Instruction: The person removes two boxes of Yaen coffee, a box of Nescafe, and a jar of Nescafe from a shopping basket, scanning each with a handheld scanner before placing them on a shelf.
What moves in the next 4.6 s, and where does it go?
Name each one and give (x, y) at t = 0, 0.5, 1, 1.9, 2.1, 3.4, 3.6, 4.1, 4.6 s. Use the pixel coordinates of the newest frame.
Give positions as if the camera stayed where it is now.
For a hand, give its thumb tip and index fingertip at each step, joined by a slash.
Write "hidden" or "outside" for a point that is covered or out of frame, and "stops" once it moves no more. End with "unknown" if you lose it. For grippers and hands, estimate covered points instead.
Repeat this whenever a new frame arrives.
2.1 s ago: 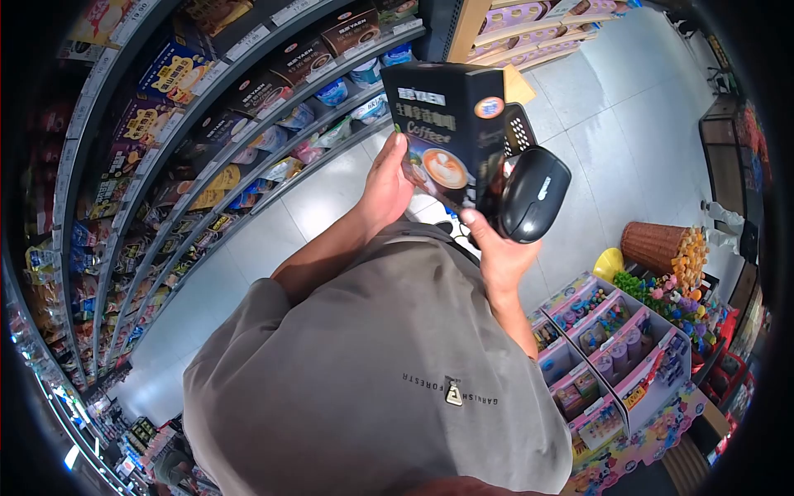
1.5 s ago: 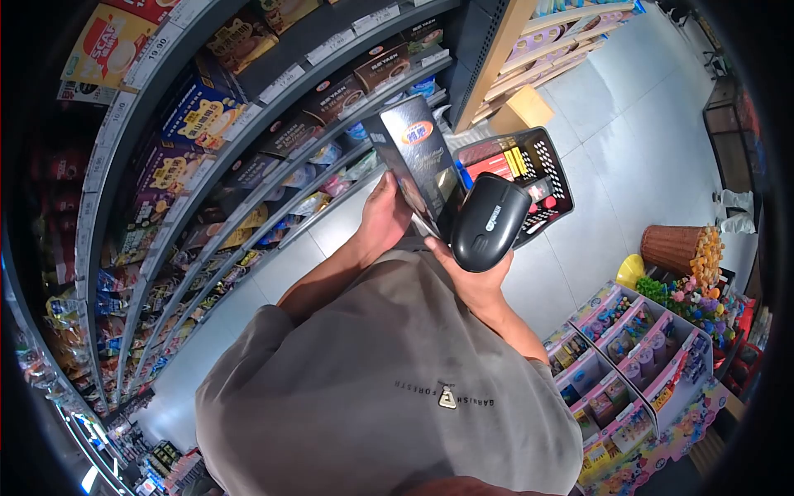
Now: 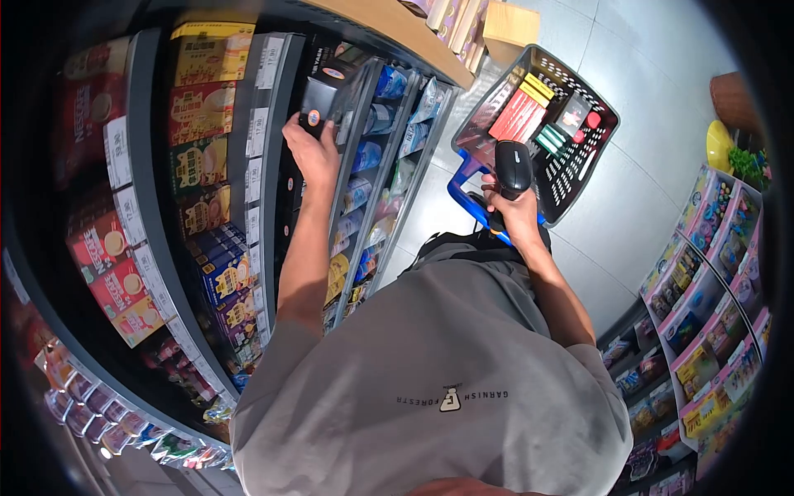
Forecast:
black Yaen coffee box: (330, 94) (333, 74) (336, 66) (335, 61) (335, 61) (338, 63) (338, 63) (334, 62) (328, 74)
black handheld barcode scanner: (512, 171) (512, 169) (509, 169) (511, 168) (511, 169) (512, 166) (509, 165) (499, 168) (483, 198)
left hand: (329, 123)/(300, 114) (328, 101)/(299, 93) (332, 92)/(304, 81) (330, 83)/(302, 73) (330, 82)/(301, 72) (331, 81)/(307, 75) (331, 84)/(307, 76) (333, 77)/(307, 70) (462, 162)/(432, 157)
right hand: (488, 195)/(489, 176) (491, 194)/(491, 182) (489, 196)/(488, 185) (493, 194)/(490, 183) (493, 195)/(490, 184) (491, 194)/(492, 175) (491, 195)/(491, 172) (484, 199)/(484, 188) (477, 227)/(485, 205)

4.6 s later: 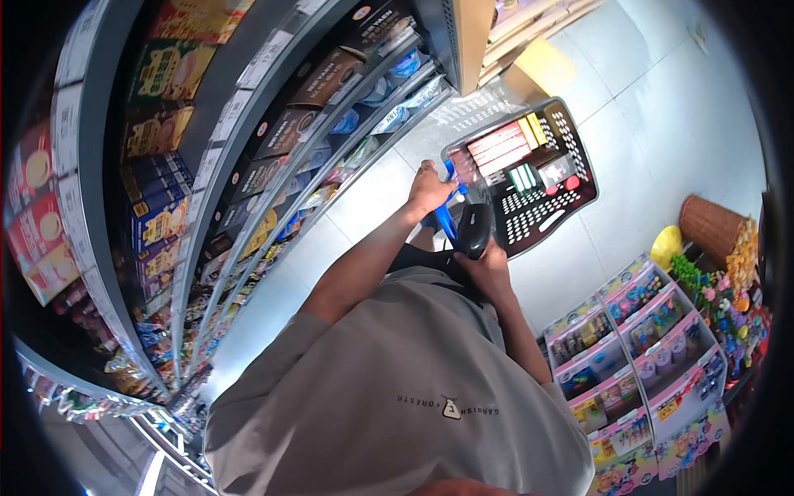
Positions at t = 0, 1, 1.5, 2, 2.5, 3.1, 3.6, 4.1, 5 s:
black handheld barcode scanner: (473, 231) (457, 257) (414, 251) (393, 258) (376, 246) (432, 257) (558, 273) (571, 265) (503, 268)
black shopping basket with blue handle: (524, 176) (512, 178) (489, 188) (478, 178) (470, 179) (466, 189) (449, 214) (418, 230) (349, 279)
left hand: (457, 180)/(426, 159) (445, 205)/(447, 203) (414, 197)/(414, 194) (391, 195)/(387, 191) (371, 188)/(371, 190) (369, 195)/(364, 194) (382, 242)/(384, 248) (339, 272)/(343, 280) (287, 315)/(281, 319)
right hand: (457, 256)/(471, 237) (460, 276)/(467, 264) (422, 269)/(427, 256) (406, 277)/(408, 257) (390, 266)/(392, 249) (431, 279)/(437, 254) (534, 278)/(543, 262) (554, 272)/(556, 258) (497, 288)/(506, 274)

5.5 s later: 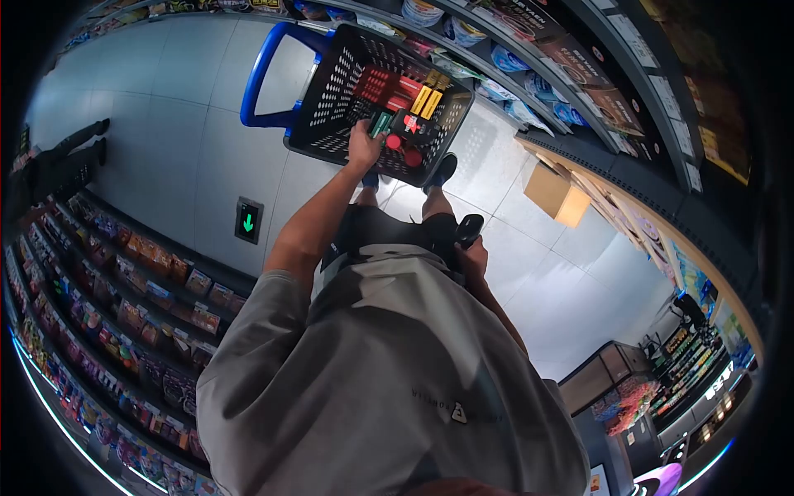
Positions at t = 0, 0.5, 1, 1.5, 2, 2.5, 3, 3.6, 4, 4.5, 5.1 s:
black handheld barcode scanner: (469, 229) (494, 231) (511, 224) (507, 216) (511, 177) (550, 216) (587, 266) (581, 277) (560, 286) (530, 295) (558, 268)
black Nescafe box: (411, 125) (421, 124) (420, 127) (418, 126) (446, 154) (487, 158) (544, 187) (531, 202) (502, 203) (464, 217) (484, 186)
left hand: (384, 134)/(366, 122) (414, 111)/(382, 124) (415, 114)/(383, 126) (420, 117)/(392, 119) (454, 141)/(412, 113) (450, 165)/(431, 113) (490, 257)/(492, 180) (473, 266)/(476, 194) (452, 261)/(459, 197) (457, 312)/(458, 214) (474, 258)/(495, 202)
right hand: (454, 243)/(469, 237) (487, 243)/(498, 236) (503, 236)/(513, 232) (499, 227)/(509, 221) (479, 191)/(492, 179) (509, 214)/(527, 199) (551, 264)/(569, 239) (543, 279)/(563, 249) (508, 286)/(540, 255) (449, 299)/(509, 262) (507, 274)/(528, 246)

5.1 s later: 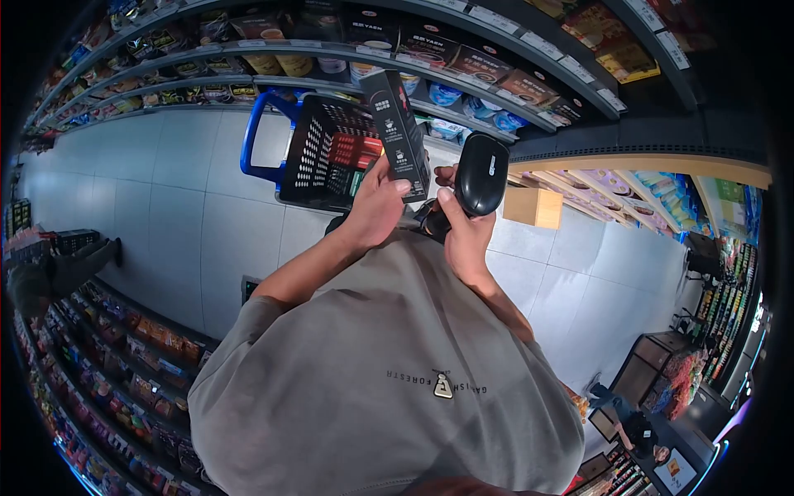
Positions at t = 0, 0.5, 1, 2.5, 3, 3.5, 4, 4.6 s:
black handheld barcode scanner: (480, 175) (483, 154) (489, 158) (460, 204) (483, 189) (466, 190) (404, 218) (442, 184)
black Nescafe box: (397, 135) (417, 122) (422, 121) (389, 127) (411, 147) (401, 145) (352, 148) (353, 158)
left hand: (408, 185)/(415, 151) (410, 166)/(439, 139) (401, 156)/(427, 137) (386, 158)/(384, 126) (405, 179)/(413, 143) (386, 164)/(374, 126) (348, 155)/(355, 132) (347, 173)/(352, 130)
right hand: (439, 191)/(450, 170) (448, 172)/(457, 157) (442, 177)/(457, 161) (426, 229)/(432, 206) (437, 204)/(448, 197) (429, 195)/(445, 185) (375, 221)/(391, 192) (398, 202)/(412, 194)

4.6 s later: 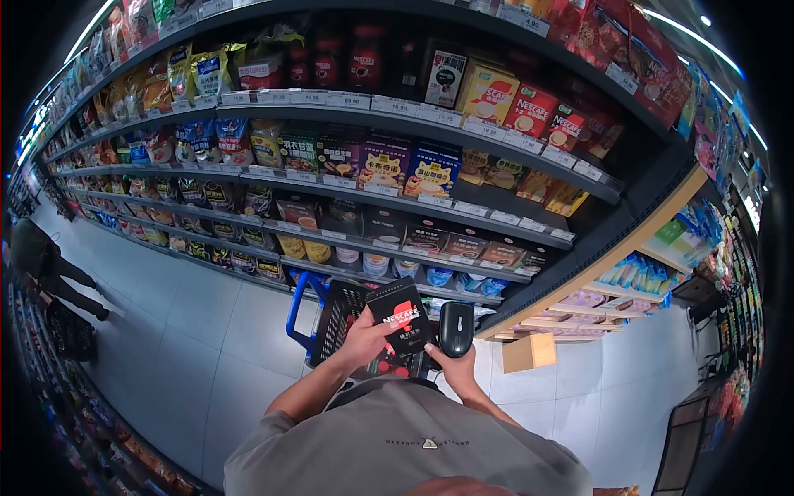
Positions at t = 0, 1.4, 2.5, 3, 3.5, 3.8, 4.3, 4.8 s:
black handheld barcode scanner: (455, 329) (489, 311) (500, 304) stops
black Nescafe box: (399, 316) (403, 60) stops
left hand: (397, 325)/(397, 299) (388, 50)/(405, 32) (401, 51)/(410, 37) (396, 48)/(408, 35) (398, 47)/(411, 36) (403, 58)/(412, 39) stops
right hand: (429, 345)/(436, 339) (468, 323)/(473, 314) (480, 316)/(484, 311) stops

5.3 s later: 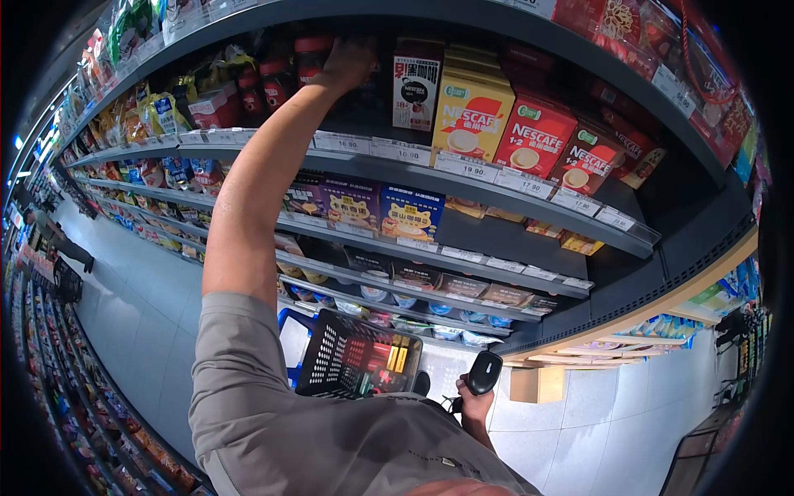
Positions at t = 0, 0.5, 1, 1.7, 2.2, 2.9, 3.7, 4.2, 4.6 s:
black handheld barcode scanner: (483, 372) (483, 372) (484, 372) (480, 371) (464, 379) (436, 390) (443, 394) stops
left hand: (365, 63)/(373, 40) (368, 62)/(377, 39) (369, 63)/(378, 39) (364, 70)/(372, 42) (326, 148)/(310, 114) (362, 388)/(353, 381) (381, 373)/(368, 364) (385, 377)/(379, 367) (382, 377)/(378, 367)
right hand: (459, 383)/(463, 379) (459, 383)/(464, 379) (460, 383)/(466, 379) (457, 383)/(462, 378) (443, 390)/(446, 386) (423, 404)/(431, 397) (439, 406)/(447, 394) (441, 408)/(449, 398) (438, 410)/(444, 401)

